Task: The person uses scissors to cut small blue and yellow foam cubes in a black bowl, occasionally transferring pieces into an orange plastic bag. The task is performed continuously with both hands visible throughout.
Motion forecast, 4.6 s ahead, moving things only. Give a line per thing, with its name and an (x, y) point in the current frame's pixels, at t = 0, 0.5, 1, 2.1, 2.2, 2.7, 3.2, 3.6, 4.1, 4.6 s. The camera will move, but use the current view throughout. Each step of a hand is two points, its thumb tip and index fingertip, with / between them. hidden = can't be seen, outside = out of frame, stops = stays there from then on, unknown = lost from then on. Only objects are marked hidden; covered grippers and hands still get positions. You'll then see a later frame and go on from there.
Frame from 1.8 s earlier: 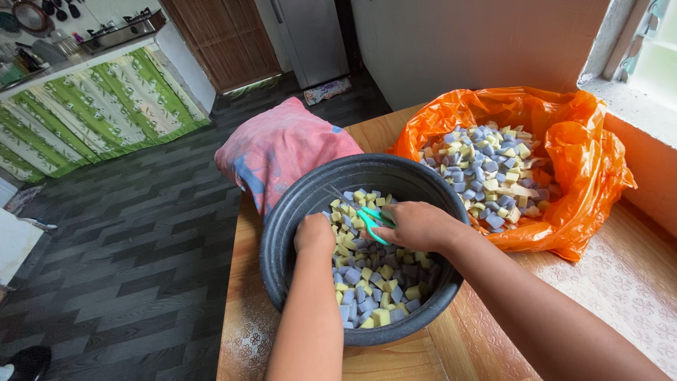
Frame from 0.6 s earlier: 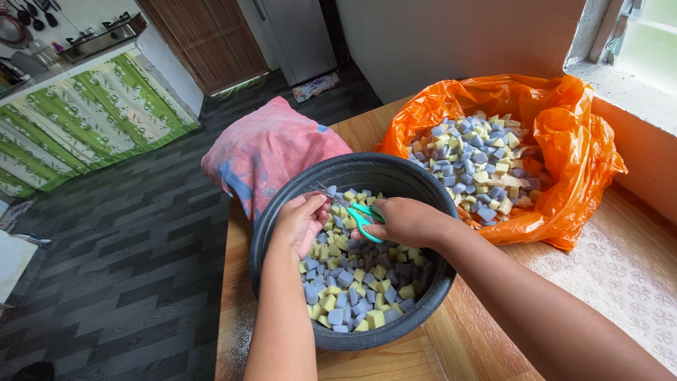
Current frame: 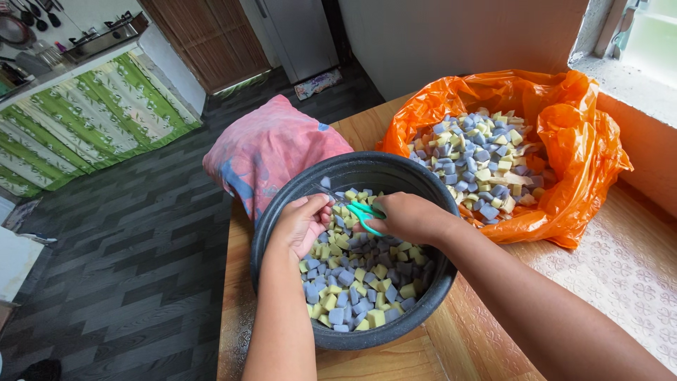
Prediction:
green-handled scissors: (350, 206) (353, 182) (348, 211) (349, 202) (349, 201) (352, 189) (351, 188) (354, 188) (354, 196) (354, 195)
blue foam cube: hidden hidden hidden hidden hidden hidden hidden hidden (321, 212) (316, 198)
left hand: (323, 199)/(326, 201) (347, 230)/(347, 222) (321, 199)/(321, 177) (322, 193)/(300, 171) (321, 193)/(299, 170) (347, 280)/(358, 257) (368, 331)/(384, 276) (345, 282)/(348, 248) (337, 218)/(324, 192) (318, 205)/(320, 193)
right hand: (364, 228)/(381, 221) (360, 209)/(386, 207) (354, 241)/(382, 215) (359, 224)/(381, 214) (360, 224)/(383, 214) (364, 213)/(386, 207) (363, 212)/(384, 205) (365, 211)/(388, 206) (366, 218)/(384, 208) (365, 218)/(386, 207)

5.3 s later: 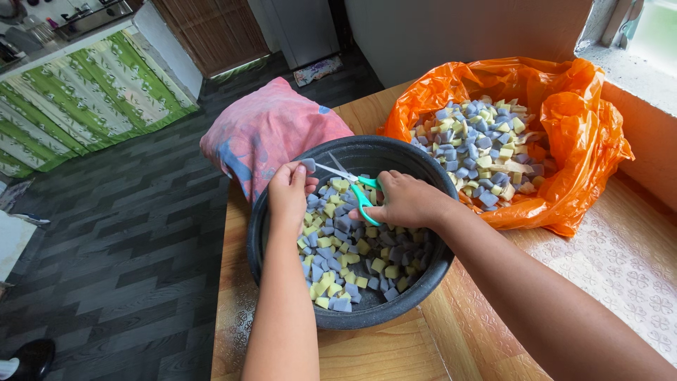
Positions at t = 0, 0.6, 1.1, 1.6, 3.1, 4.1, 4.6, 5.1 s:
blue foam cube: (307, 165) (324, 169) (325, 171) (331, 176) hidden hidden hidden hidden
yellow foam cube: hidden hidden hidden hidden (319, 168) (337, 182) hidden hidden
left hand: (302, 166)/(311, 165) (314, 172)/(301, 161) (317, 176)/(300, 165) (324, 184)/(309, 169) (314, 176)/(317, 173) (333, 195)/(333, 194) (345, 233)/(337, 218) (317, 175)/(317, 171)
right hand: (353, 220)/(388, 196) (353, 222)/(380, 204) (360, 214)/(375, 205) (360, 221)/(382, 209) (355, 231)/(383, 193) (364, 223)/(385, 205) (359, 219)/(385, 194) (354, 227)/(384, 197)

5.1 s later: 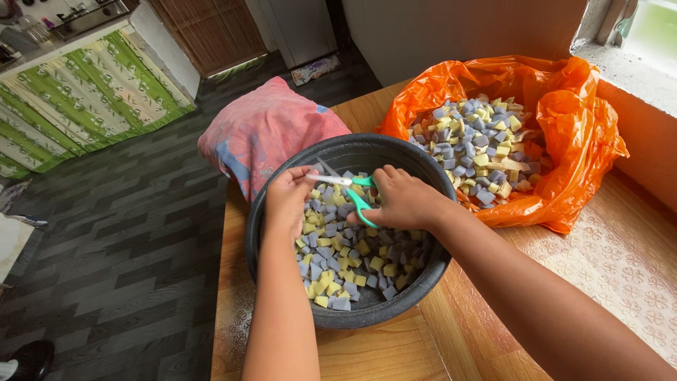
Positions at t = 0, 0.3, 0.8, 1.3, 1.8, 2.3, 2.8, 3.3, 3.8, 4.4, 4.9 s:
green-handled scissors: (349, 183) (350, 188) (350, 184) (349, 186) (357, 155) (357, 160) (355, 162) (350, 197) (352, 199) (354, 188) (352, 189)
blue foam cube: hidden hidden hidden hidden hidden hidden (323, 201) (310, 187) (317, 187) (322, 173) (328, 171)
left hand: (315, 173)/(315, 169) (310, 168)/(312, 163) (320, 173)/(322, 167) (325, 180)/(329, 180) (334, 185)/(324, 186) (375, 241)/(402, 208) (333, 211)/(332, 197) (319, 194)/(316, 186) (327, 193)/(325, 180) (320, 185)/(312, 170) (321, 181)/(311, 169)
right hand: (352, 224)/(381, 194) (354, 232)/(380, 197) (348, 222)/(379, 201) (361, 214)/(376, 197) (363, 186)/(386, 179) (365, 190)/(386, 179) (357, 194)/(386, 183) (360, 234)/(382, 205) (360, 234)/(383, 200) (371, 210)/(379, 194) (357, 222)/(383, 198)

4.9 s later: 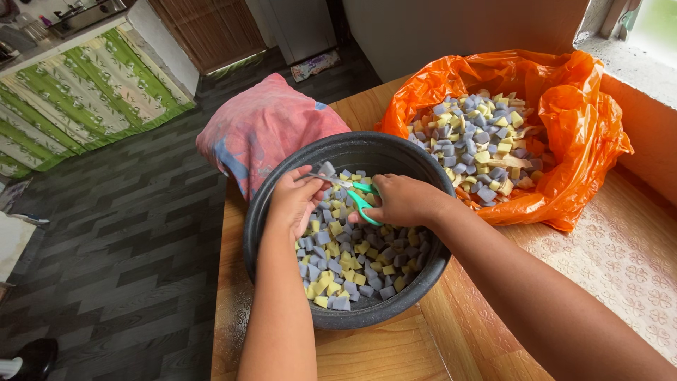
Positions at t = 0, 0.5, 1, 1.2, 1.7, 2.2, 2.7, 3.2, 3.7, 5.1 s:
blue foam cube: hidden hidden hidden (315, 202) (312, 169) (329, 173) hidden hidden hidden hidden
left hand: (319, 180)/(309, 168) (329, 182)/(324, 172) (308, 198)/(306, 187) (323, 207)/(316, 194) (310, 177)/(310, 173) (324, 182)/(327, 183) (329, 187)/(330, 191) (307, 191)/(302, 183) (340, 197)/(321, 183) (319, 196)/(315, 187)
right hand: (356, 221)/(382, 197) (367, 215)/(382, 197) (361, 217)/(378, 193) (353, 222)/(380, 191) (353, 232)/(381, 198) (362, 217)/(379, 199) (358, 228)/(386, 214) (364, 222)/(391, 209) (360, 209)/(383, 191) (357, 210)/(378, 193)

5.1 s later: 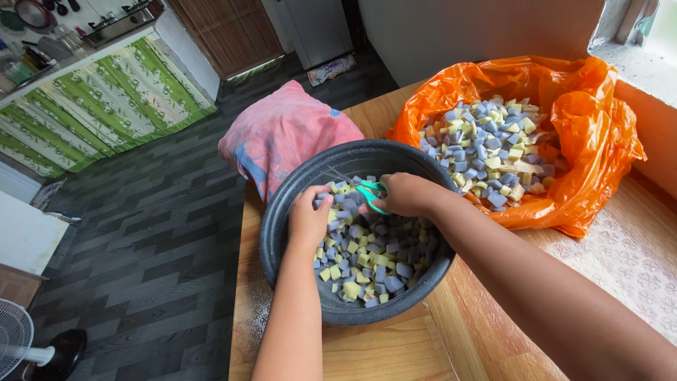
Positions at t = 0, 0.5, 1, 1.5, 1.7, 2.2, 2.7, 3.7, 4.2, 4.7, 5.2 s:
green-handled scissors: (357, 185) (360, 188) (357, 200) (360, 199) (360, 199) (353, 192) (349, 200) (350, 194) (348, 194) (353, 194) (355, 195)
yellow foam cube: hidden hidden hidden hidden hidden (327, 181) (307, 182) (330, 181) (332, 183) hidden hidden
left hand: (331, 198)/(327, 190) (325, 200)/(320, 189) (317, 197)/(317, 190) (345, 222)/(342, 209) (334, 218)/(336, 212) (318, 186)/(317, 179) (303, 183)/(303, 181) (324, 187)/(318, 182) (327, 189)/(319, 184) (310, 204)/(309, 201) (326, 242)/(327, 228)
right hand: (367, 212)/(387, 196) (372, 210)/(387, 198) (372, 222)/(389, 207) (373, 222)/(386, 206) (370, 227)/(386, 208) (358, 226)/(380, 206) (354, 234)/(373, 215) (356, 227)/(379, 212) stops

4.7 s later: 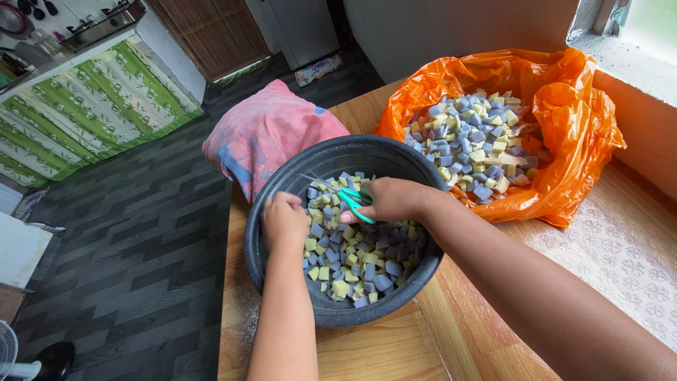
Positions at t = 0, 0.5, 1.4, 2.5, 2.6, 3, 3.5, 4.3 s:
left hand: (297, 203)/(296, 200) (315, 242)/(315, 227) (307, 190)/(295, 179) (300, 186)/(298, 184) (307, 188)/(306, 184) (309, 194)/(301, 185) (307, 191)/(298, 182) (309, 203)/(303, 193)
right hand: (346, 221)/(369, 208) (346, 224)/(368, 206) (342, 232)/(363, 215) (346, 238)/(368, 215) (345, 236)/(368, 215) (344, 230)/(367, 218) (349, 228)/(367, 215) (349, 212)/(372, 196)

